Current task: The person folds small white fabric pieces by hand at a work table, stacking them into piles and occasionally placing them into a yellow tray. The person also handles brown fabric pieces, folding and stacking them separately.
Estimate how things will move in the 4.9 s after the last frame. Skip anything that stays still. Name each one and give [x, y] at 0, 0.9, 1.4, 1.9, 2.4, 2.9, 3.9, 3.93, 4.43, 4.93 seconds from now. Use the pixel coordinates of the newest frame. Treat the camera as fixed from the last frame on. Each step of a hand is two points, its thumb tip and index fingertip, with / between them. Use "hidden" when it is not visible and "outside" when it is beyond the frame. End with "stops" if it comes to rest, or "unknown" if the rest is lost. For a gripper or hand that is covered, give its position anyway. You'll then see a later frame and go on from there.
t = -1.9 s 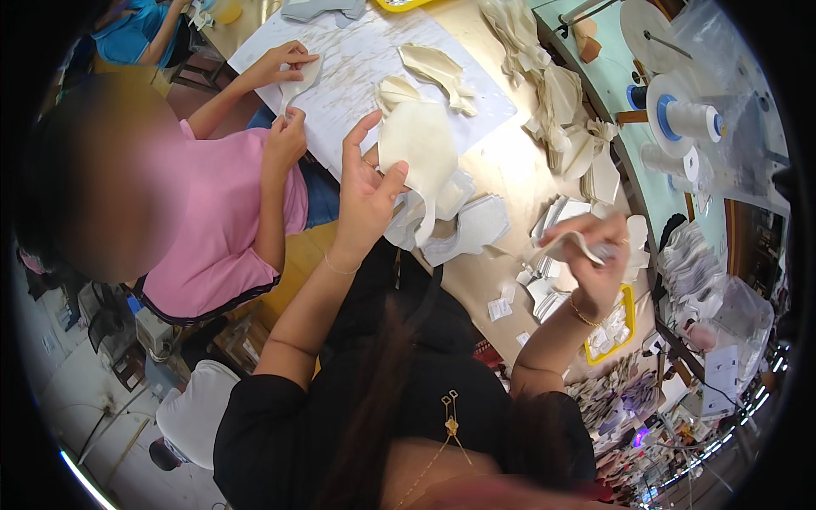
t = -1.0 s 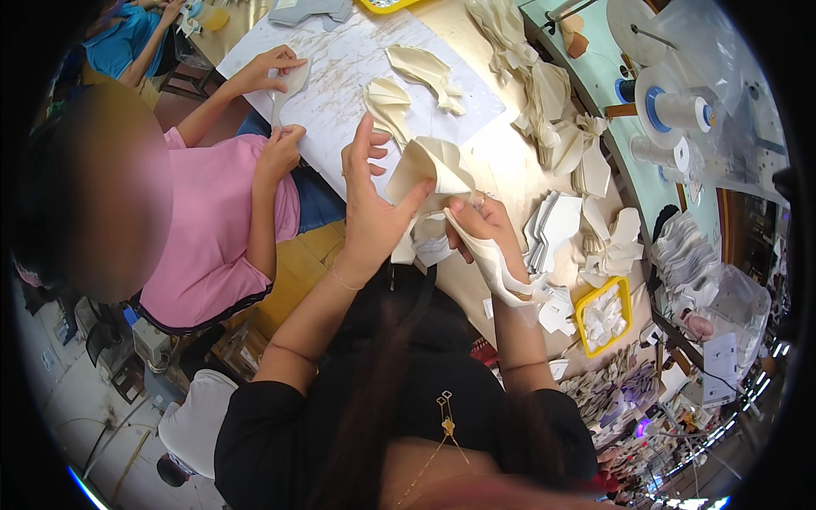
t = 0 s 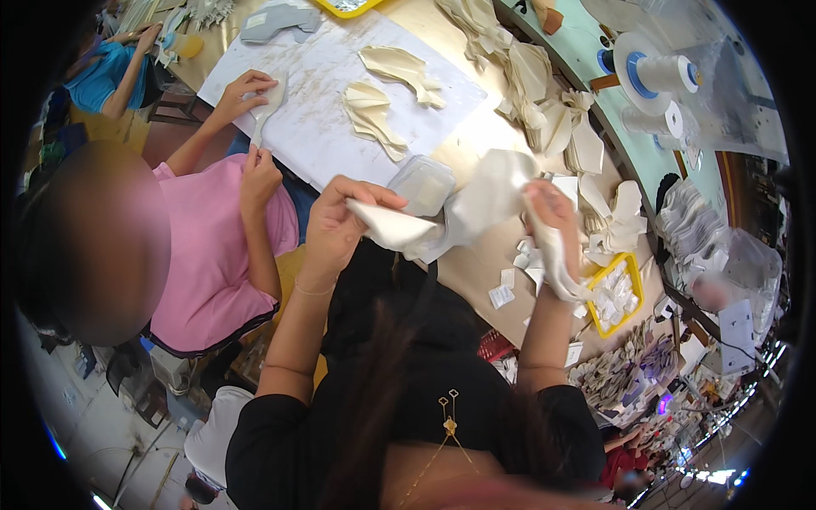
cream fabric piece: [395, 227] [380, 125] [376, 125] [374, 114] [374, 113] [366, 115] stops
cream fabric piece: [555, 261] [532, 196] [419, 120] [421, 112] [428, 122] [452, 116] [480, 278] [478, 278] [477, 268] [467, 283]
translucent backing film: [490, 191] [501, 161] hidden hidden hidden [506, 171] stops
left hand: [376, 209]/[374, 196] [367, 114]/[363, 108] [363, 112]/[360, 107] [355, 101]/[349, 98] [352, 99]/[346, 86] [392, 95]/[366, 69] [447, 251]/[469, 251] [446, 252]/[468, 252] [446, 245]/[464, 242] [427, 272]/[468, 269]
right hand: [527, 186]/[518, 194] [516, 158]/[521, 148] [395, 109]/[378, 96] [393, 111]/[380, 92] [409, 118]/[396, 107] [464, 108]/[469, 76] [514, 287]/[506, 276] [512, 287]/[504, 275] [514, 276]/[502, 263] [476, 275]/[471, 269]

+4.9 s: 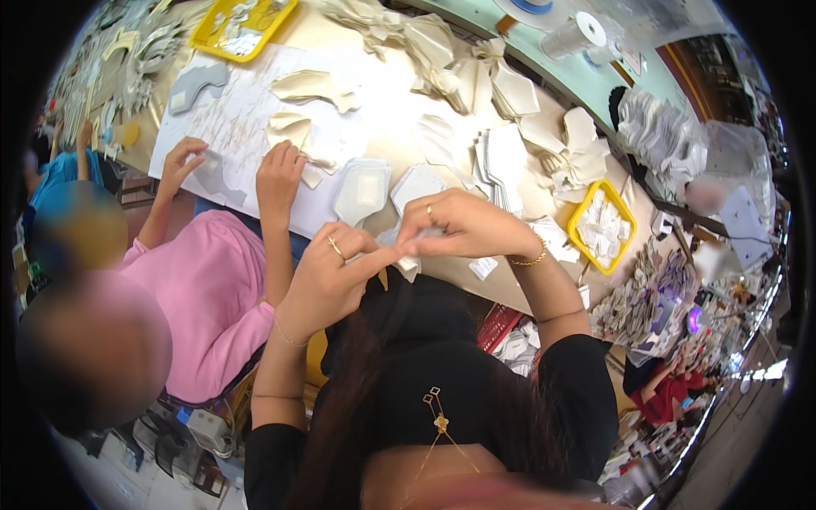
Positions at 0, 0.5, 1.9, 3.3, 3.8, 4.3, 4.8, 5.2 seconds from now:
cream fabric piece: [407, 261] [401, 258] [317, 90] stops
translucent backing film: [437, 138] [437, 138] [429, 139] [338, 297] [443, 348] [560, 283] [574, 257] [584, 238]
left hand: [369, 264]/[402, 247] [378, 266]/[399, 256] [290, 91]/[266, 74] [331, 283]/[338, 266] [384, 307]/[386, 285] [468, 256]/[482, 236] [464, 249]/[478, 229] [466, 241]/[474, 218]
right hand: [415, 252]/[410, 247] [408, 237]/[404, 244] [435, 142]/[447, 119] [354, 286]/[360, 265] [451, 323]/[453, 314] [550, 264]/[554, 259] [554, 197]/[555, 197] [587, 202]/[585, 199]

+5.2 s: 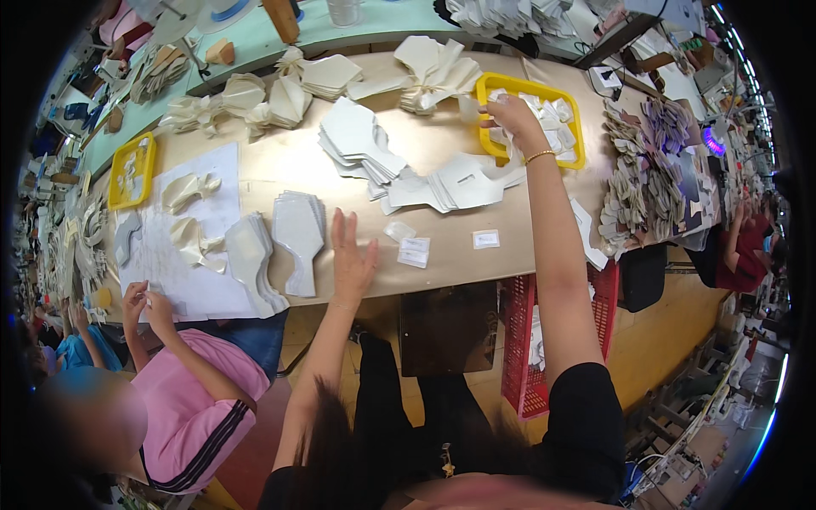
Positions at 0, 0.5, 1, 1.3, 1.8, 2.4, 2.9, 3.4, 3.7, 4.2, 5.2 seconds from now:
translucent backing film: [505, 143] [504, 145] [576, 127] [621, 291] [635, 287] hidden hidden hidden hidden hidden hidden
cream fabric piece: [469, 108] [462, 102] [442, 75] [466, 96] stops
left hand: [379, 237]/[360, 208] [442, 96]/[443, 92] [422, 74]/[418, 77] [429, 78]/[406, 53] [522, 243]/[532, 218] [526, 253]/[534, 232] [540, 253]/[547, 233] [549, 241]/[553, 221] [523, 312]/[529, 292] [371, 427]/[367, 412] [270, 306]/[265, 291]
right hand: [484, 108]/[485, 109] [492, 98]/[489, 97] [598, 112]/[600, 115] [654, 265]/[654, 262] [645, 305]/[644, 298] [566, 217]/[560, 218] [584, 214]/[577, 215] [601, 254]/[594, 251] [611, 288]/[613, 281] [538, 263]/[542, 250] [304, 78]/[327, 65]

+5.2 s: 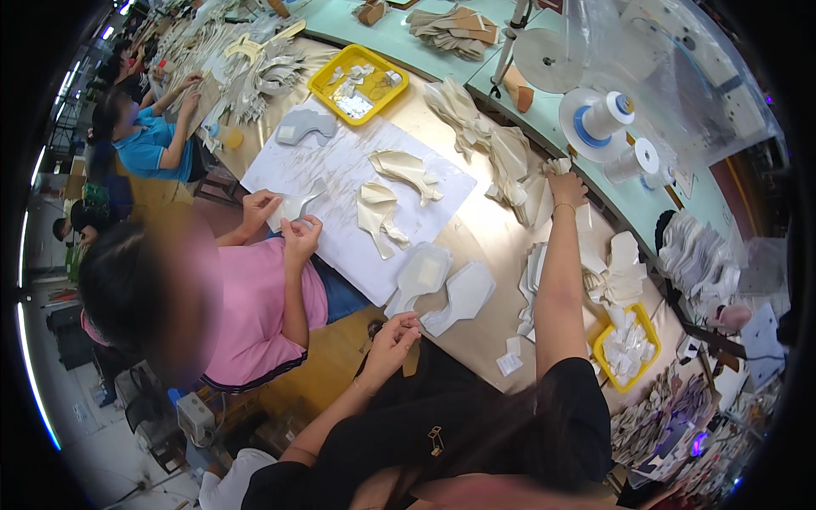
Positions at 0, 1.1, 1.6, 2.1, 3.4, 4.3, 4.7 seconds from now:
bundle of cream fabric pieces: [551, 194] [670, 297] [607, 266] [608, 269] [605, 253] stops
small white label: [509, 363] [509, 363] [509, 363] [509, 363] [510, 356] [485, 365] [529, 370]
small white label: [514, 346] [514, 346] [514, 346] [514, 346] [511, 341] [462, 355] [467, 328]
left hand: [414, 330]/[416, 314] [518, 287]/[520, 281] [596, 272]/[577, 277] [608, 287]/[591, 251] [498, 345]/[517, 332] [473, 353]/[469, 351] [478, 325]/[475, 325]
right hand: [549, 175]/[568, 178] [700, 272]/[693, 268] [627, 267]/[639, 284] [612, 336]/[608, 339] [513, 362]/[516, 362] [490, 360]/[493, 356] [535, 371]/[538, 369]

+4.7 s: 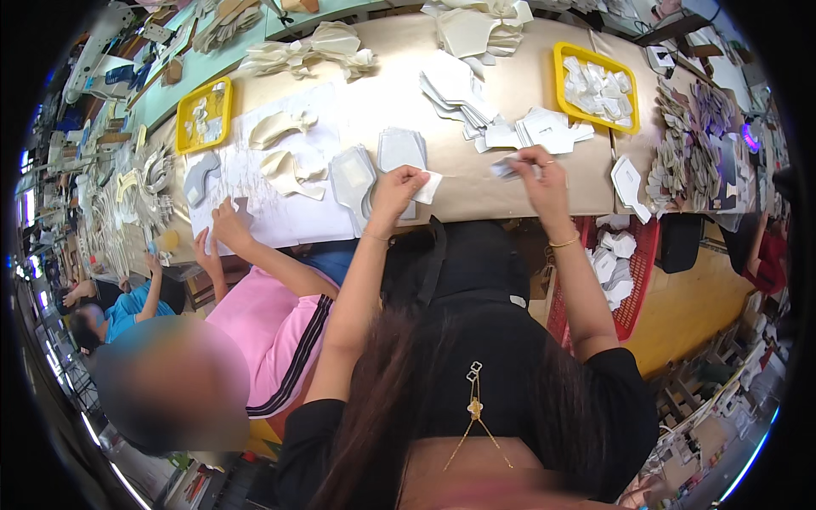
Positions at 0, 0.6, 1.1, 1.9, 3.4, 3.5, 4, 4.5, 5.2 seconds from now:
small white label: [505, 167] [485, 187] [471, 210] [473, 222] [456, 166] [454, 170] [463, 173] [530, 125] hidden
small white label: [427, 186] [432, 210] [438, 235] hidden [433, 189] [434, 185] [436, 168] [438, 171] [448, 168]
left hand: [430, 174]/[430, 178] [458, 173]/[468, 180] [447, 200]/[456, 207] [449, 207]/[458, 209] [434, 160]/[441, 166] [437, 157]/[439, 165] [451, 161]/[445, 165] [428, 157]/[428, 158] [435, 166]/[438, 163]
right hand: [512, 163]/[514, 159] [486, 174]/[478, 164] [466, 199]/[461, 194] [469, 208]/[463, 207] [447, 156]/[445, 146] [445, 162]/[441, 143] [466, 159]/[466, 131] [526, 124]/[528, 110] [578, 93]/[573, 90]

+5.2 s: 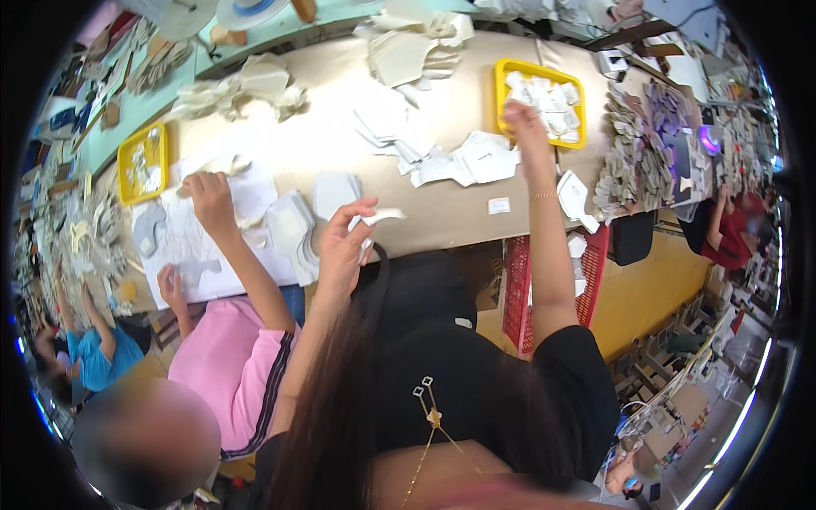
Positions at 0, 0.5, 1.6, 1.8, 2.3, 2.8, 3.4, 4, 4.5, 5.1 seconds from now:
small white label: [383, 215] [367, 215] [363, 210] [367, 208] [364, 206] [372, 200] [371, 204] [363, 202] [367, 213] [375, 213]
left hand: [368, 218]/[371, 214] [354, 216]/[358, 208] [367, 213]/[367, 216] [363, 207]/[364, 211] [367, 210]/[367, 203] [375, 207]/[377, 211] [379, 208]/[376, 217] [370, 207]/[371, 220] [378, 213]/[380, 218] [385, 224]/[386, 232]
right hand: [521, 112]/[515, 107] [381, 218]/[372, 195] [381, 207]/[387, 202] [386, 200]/[392, 193] [380, 204]/[383, 200] [391, 204]/[395, 199] [390, 205]/[392, 201] [389, 208]/[390, 201] [390, 212]/[393, 209] [388, 216]/[390, 217]

